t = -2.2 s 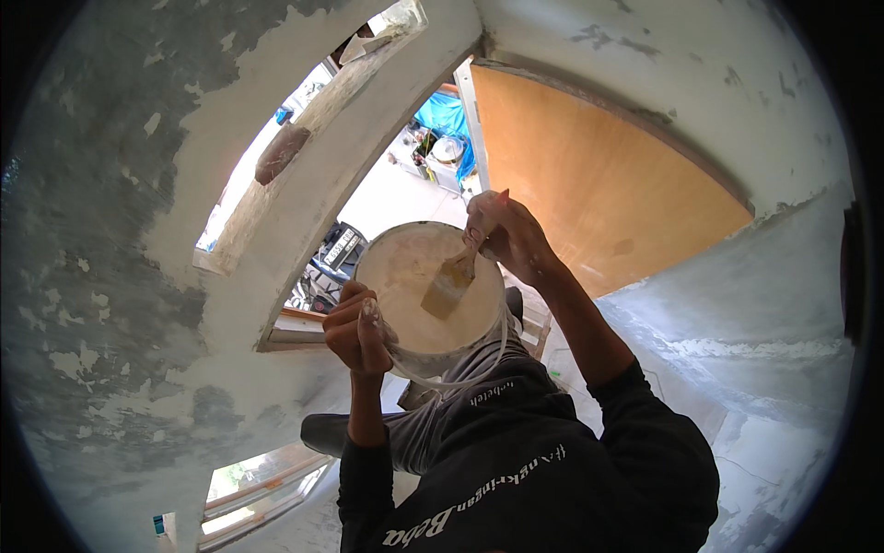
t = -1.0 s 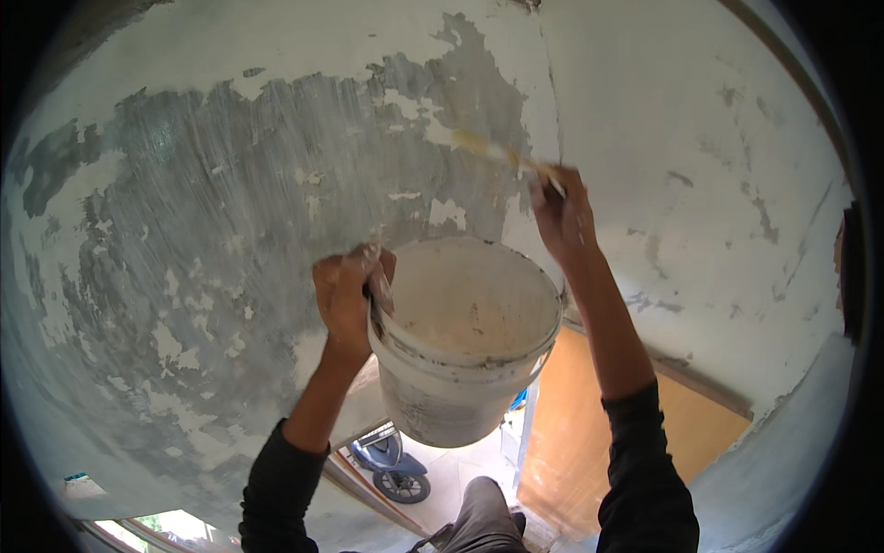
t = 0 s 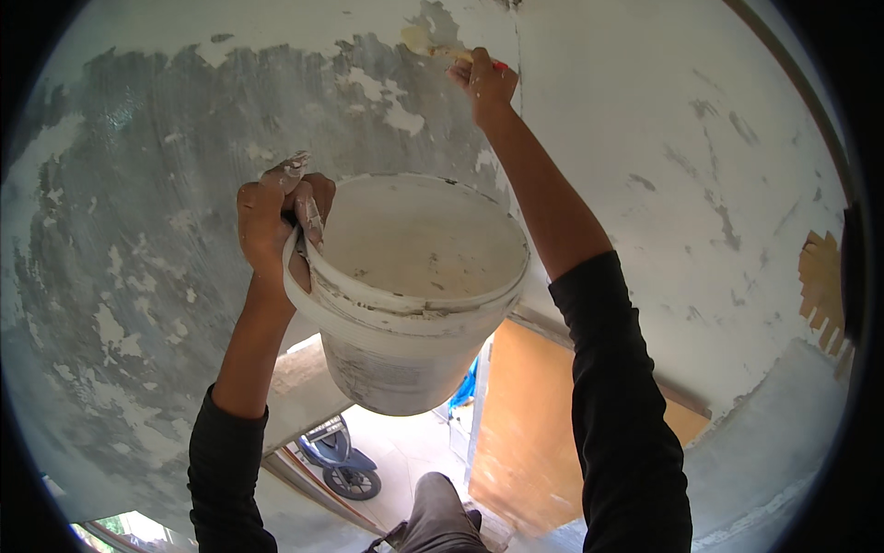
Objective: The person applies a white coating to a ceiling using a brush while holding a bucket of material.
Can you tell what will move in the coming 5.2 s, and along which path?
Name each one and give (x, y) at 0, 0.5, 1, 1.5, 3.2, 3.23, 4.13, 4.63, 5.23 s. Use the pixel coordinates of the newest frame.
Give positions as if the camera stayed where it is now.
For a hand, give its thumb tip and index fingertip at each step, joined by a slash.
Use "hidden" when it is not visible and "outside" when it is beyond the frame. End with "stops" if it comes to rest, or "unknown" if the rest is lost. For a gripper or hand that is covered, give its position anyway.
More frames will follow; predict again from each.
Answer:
white plastic bucket: (410, 290) (411, 330) (409, 322) (409, 338) (374, 330) (373, 335) (389, 375) (414, 353) (438, 334)
paintbrush with red-tipped handle: (450, 54) (480, 165) (475, 166) (470, 168) (475, 198) (473, 190) (488, 263) (485, 150) (490, 239)
left hand: (279, 169)/(298, 240) (332, 212)/(339, 269) (338, 207)/(343, 269) (334, 227)/(336, 286) (303, 222)/(308, 287) (308, 228)/(311, 292) (329, 299)/(330, 350) (360, 270)/(357, 324) (376, 242)/(373, 295)
right hand: (473, 51)/(466, 62) (497, 140)/(491, 149) outside/(476, 1) (489, 159)/(486, 169) (493, 173)/(487, 179) (490, 165)/(484, 171) (508, 249)/(499, 256) (505, 123)/(497, 130) (509, 229)/(505, 235)

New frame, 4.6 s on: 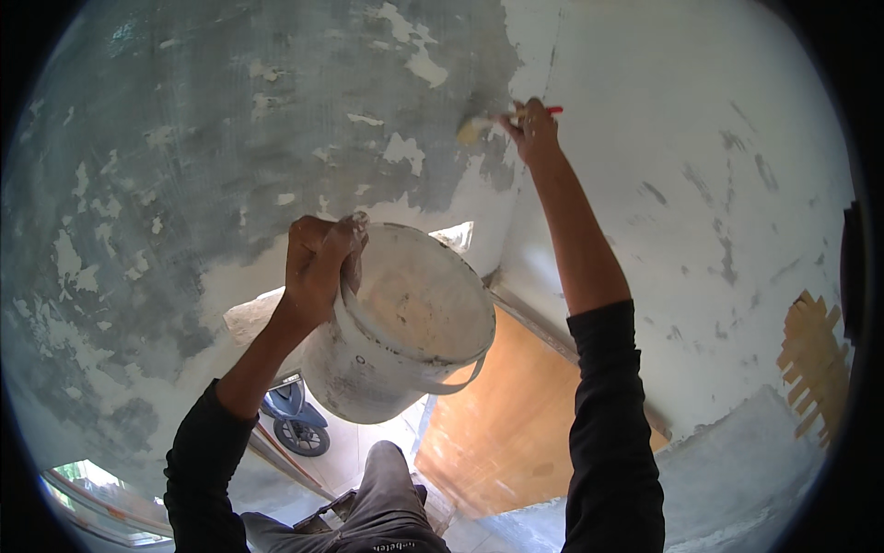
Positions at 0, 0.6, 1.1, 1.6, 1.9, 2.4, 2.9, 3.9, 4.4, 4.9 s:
white plastic bucket: (399, 324) (430, 305) (427, 278) (412, 285) (416, 300) (416, 294) (415, 286) (358, 471) (372, 486) (375, 485)
paintbrush with red-tipped handle: (503, 120) (488, 212) (501, 127) (508, 74) (498, 182) (503, 82) (506, 74) (389, 464) (380, 492) (382, 497)
left hand: (353, 219)/(339, 280) (378, 189)/(363, 250) (387, 165)/(369, 225) (358, 165)/(347, 227) (368, 178)/(354, 239) (384, 174)/(370, 237) (375, 170)/(360, 233) (335, 483)/(328, 500) (354, 509)/(346, 515) (359, 508)/(351, 515)
right hand: (530, 98)/(519, 104) (509, 206)/(504, 212) (521, 101)/(515, 106) (534, 66)/(524, 69) (516, 166)/(504, 176) (530, 58)/(521, 62) (535, 62)/(522, 67) (385, 463)/(391, 463) (379, 495)/(390, 498) (377, 503)/(389, 507)

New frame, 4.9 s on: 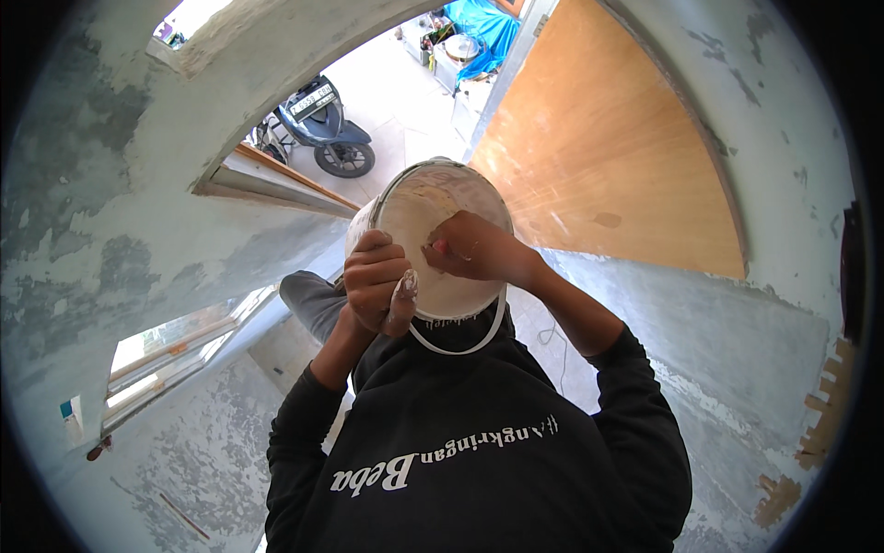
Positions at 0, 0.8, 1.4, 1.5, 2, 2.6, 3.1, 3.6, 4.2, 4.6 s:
paintbrush with red-tipped handle: (439, 245) (443, 241) (437, 226) (439, 229) (429, 243) (425, 249) (426, 223) (430, 234) (429, 218) (430, 216)
right hand: (433, 256)/(447, 260) (434, 240)/(450, 247) (429, 230)/(448, 241) (432, 230)/(451, 237) (419, 248)/(443, 255) (419, 249)/(440, 257) (419, 230)/(437, 245) (423, 229)/(448, 239) (418, 221)/(438, 231) (420, 218)/(442, 228)

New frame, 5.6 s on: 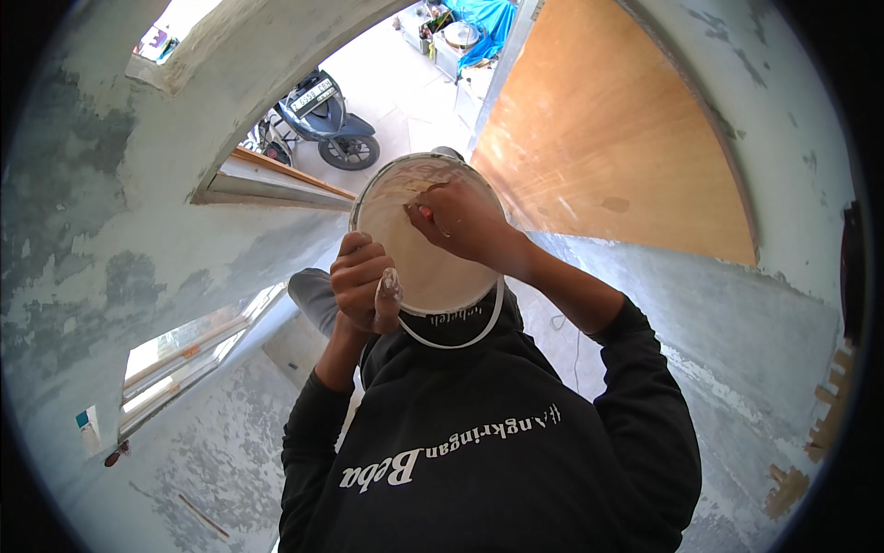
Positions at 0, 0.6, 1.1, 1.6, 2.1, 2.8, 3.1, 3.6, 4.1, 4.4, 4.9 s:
paintbrush with red-tipped handle: (424, 212) (416, 244) (416, 213) (418, 234) (406, 250) (407, 257) (414, 251) (412, 237) (419, 216) (414, 261) (414, 256)
left hand: (394, 282)/(381, 291) (382, 274)/(372, 289) (382, 279)/(374, 292) (379, 279)/(374, 292) (372, 281)/(367, 295) (370, 283)/(368, 296) (374, 286)/(370, 299) (382, 288)/(376, 301) stops
right hand: (413, 217)/(429, 220) (404, 247)/(430, 256) (402, 217)/(425, 226) (412, 233)/(435, 237) (400, 251)/(425, 258) (402, 258)/(421, 260) (410, 247)/(431, 250) (406, 238)/(427, 248) (413, 220)/(432, 230) (400, 254)/(430, 265) (392, 238)/(419, 254)

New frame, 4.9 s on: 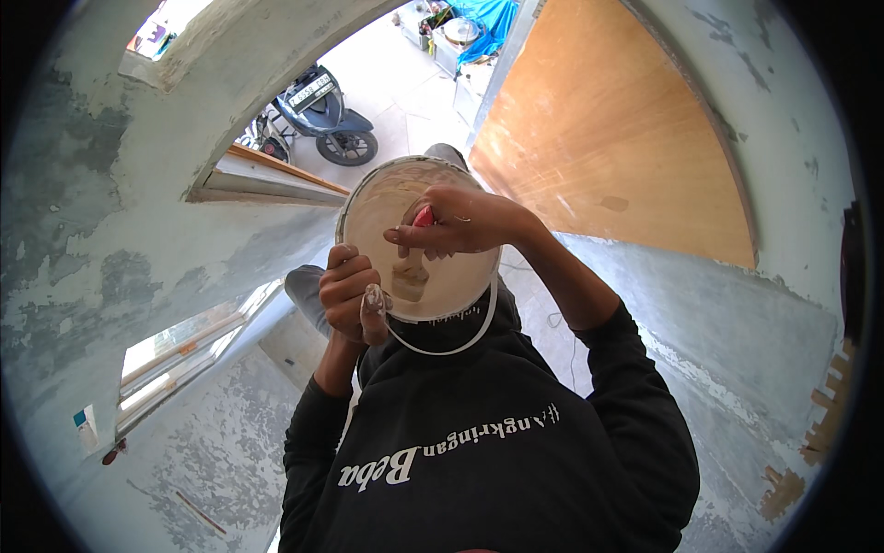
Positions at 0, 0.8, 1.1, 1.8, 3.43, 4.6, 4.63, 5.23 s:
white plastic bucket: (418, 239) (421, 240) (422, 235) (426, 234) (456, 219) (451, 215) (450, 214) (447, 204)
paintbrush with red-tipped handle: (413, 256) (400, 266) (405, 250) (422, 242) (464, 180) (459, 248) (459, 248) (481, 174)
left hand: (378, 292)/(375, 304) (386, 294)/(377, 301) (383, 281)/(376, 291) (390, 276)/(380, 285) (445, 236)/(424, 257) (425, 229)/(408, 251) (424, 230)/(407, 251) (381, 156)/(379, 201)
right hand: (391, 238)/(418, 253) (369, 246)/(404, 272) (377, 217)/(406, 249) (395, 216)/(424, 243) (462, 181)/(485, 194) (447, 268)/(460, 253) (447, 265)/(460, 252) (520, 126)/(495, 152)

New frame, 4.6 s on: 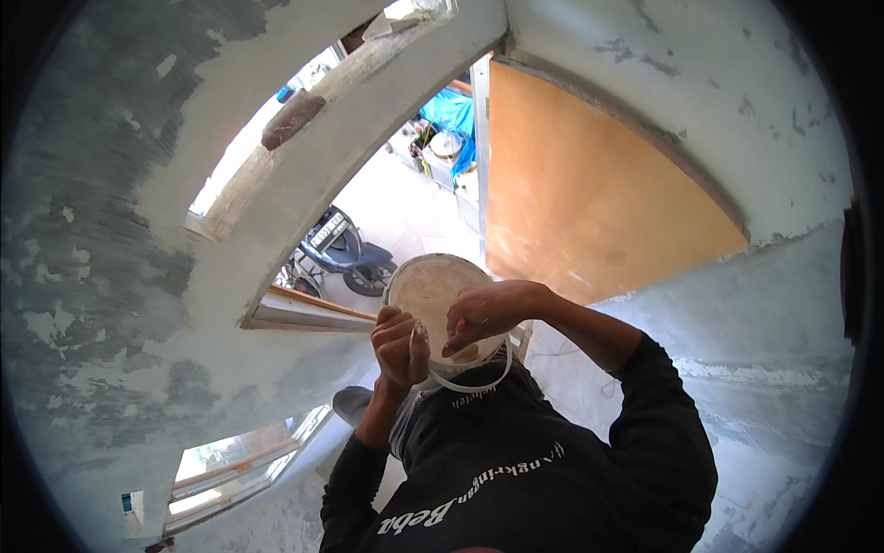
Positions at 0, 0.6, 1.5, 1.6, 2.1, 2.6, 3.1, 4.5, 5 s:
white plastic bucket: (443, 312) (435, 305) hidden hidden hidden outside hidden outside (284, 41)
paintbrush with red-tipped handle: (463, 339) (456, 276) hidden hidden hidden hidden hidden hidden outside
left hand: (425, 328)/(418, 348) (379, 280)/(387, 313) unknown
right hand: (455, 354)/(466, 343) (471, 230)/(464, 255) unknown

